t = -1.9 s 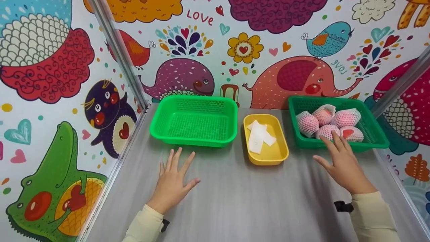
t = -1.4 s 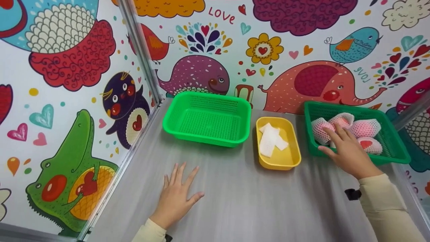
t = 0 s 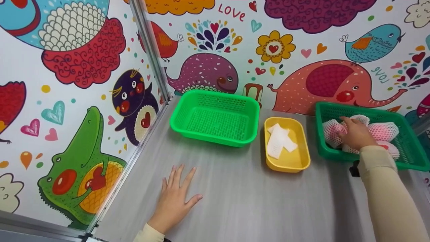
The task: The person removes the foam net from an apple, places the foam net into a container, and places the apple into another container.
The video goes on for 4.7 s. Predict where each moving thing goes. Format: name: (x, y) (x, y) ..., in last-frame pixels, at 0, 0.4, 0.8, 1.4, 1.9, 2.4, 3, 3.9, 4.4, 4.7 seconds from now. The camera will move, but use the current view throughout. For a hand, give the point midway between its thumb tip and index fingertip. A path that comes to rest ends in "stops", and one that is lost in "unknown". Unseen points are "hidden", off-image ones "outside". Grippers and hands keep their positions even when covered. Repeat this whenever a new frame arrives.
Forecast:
red apple: (334, 132) (332, 132) (332, 133) (331, 133) (330, 134) (333, 130) (349, 124) (355, 126) (352, 133) (348, 139)
white foam net: (333, 131) (331, 131) (331, 131) (330, 132) (329, 132) (332, 129) (347, 123) (353, 125) (350, 132) (347, 139)
right hand: (337, 129) (332, 130) (334, 132) (333, 137) (330, 137) (333, 134) (351, 125) (362, 127) (363, 134) (361, 141)

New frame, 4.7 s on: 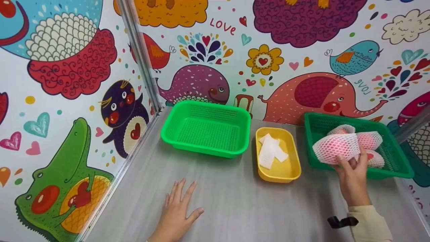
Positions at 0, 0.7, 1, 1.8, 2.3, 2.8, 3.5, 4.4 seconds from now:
red apple: (337, 149) (332, 154) (328, 159) (305, 174) (290, 179) (286, 180) (274, 183) (261, 197)
white foam net: (336, 149) (331, 154) (328, 159) (305, 174) (290, 179) (286, 180) (276, 184) (263, 197)
left hand: (200, 197) (211, 190) (223, 185) (257, 184) (265, 184) (266, 185) (257, 183) (250, 197)
right hand: (349, 150) (343, 155) (340, 161) (314, 177) (300, 181) (295, 181) (280, 189) (268, 202)

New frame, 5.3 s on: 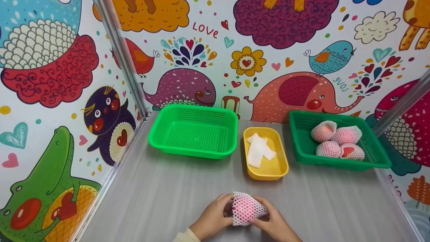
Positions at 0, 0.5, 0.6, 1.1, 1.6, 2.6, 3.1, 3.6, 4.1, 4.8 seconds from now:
red apple: (245, 208) (241, 210) (241, 210) (238, 208) (238, 207) (238, 207) (238, 207) (238, 206) (225, 178) (183, 132)
white foam net: (248, 208) (248, 209) (249, 209) (256, 209) (272, 194) (270, 147) (260, 154) stops
left hand: (237, 210) (237, 213) (237, 213) (241, 211) (240, 210) (241, 210) (240, 210) (241, 209) (226, 182) (184, 135)
right hand: (249, 209) (249, 210) (250, 210) (261, 207) (282, 191) (279, 155) (259, 170) (256, 173) stops

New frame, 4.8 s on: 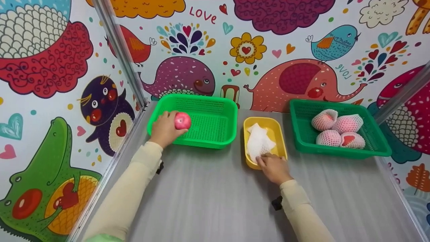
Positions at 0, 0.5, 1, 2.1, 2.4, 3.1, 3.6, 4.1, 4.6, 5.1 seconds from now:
red apple: (181, 122) (173, 126) (172, 127) stops
left hand: (183, 125) (172, 130) (171, 132) (172, 127) (185, 127) (199, 174) (204, 190) (205, 193) (198, 194) (195, 193)
right hand: (257, 162) (257, 162) (257, 162) (257, 162) (257, 162) (259, 162) (288, 154) (319, 150) (351, 143) (352, 141)

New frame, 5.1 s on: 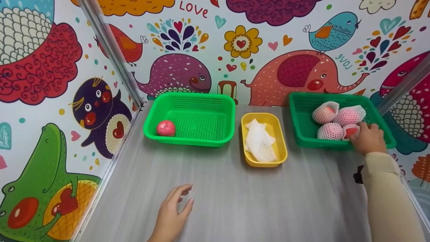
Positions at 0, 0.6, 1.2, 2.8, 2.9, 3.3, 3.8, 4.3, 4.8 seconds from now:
apple wrapped in white foam net: (351, 132) (352, 132) (349, 131) hidden (346, 131) (347, 131) (353, 128) (362, 119) (362, 119)
left hand: (194, 195) (196, 191) (195, 192) (195, 193) (195, 193) (194, 193) (195, 194) (199, 195) (209, 190)

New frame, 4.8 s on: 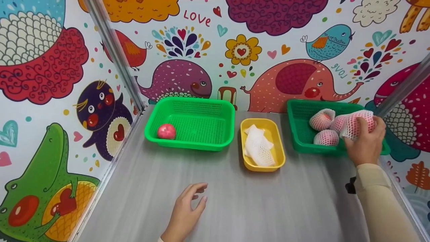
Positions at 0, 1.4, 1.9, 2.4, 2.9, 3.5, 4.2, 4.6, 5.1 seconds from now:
apple wrapped in white foam net: (357, 125) (318, 160) (297, 179) (273, 191) (265, 199) (267, 204) stops
left hand: (208, 192) (220, 195) (223, 199) (226, 201) (227, 203) (228, 203) (232, 204) (243, 207) (260, 207)
right hand: (354, 128) (315, 167) (297, 186) (272, 198) (265, 206) (265, 214) (266, 209) stops

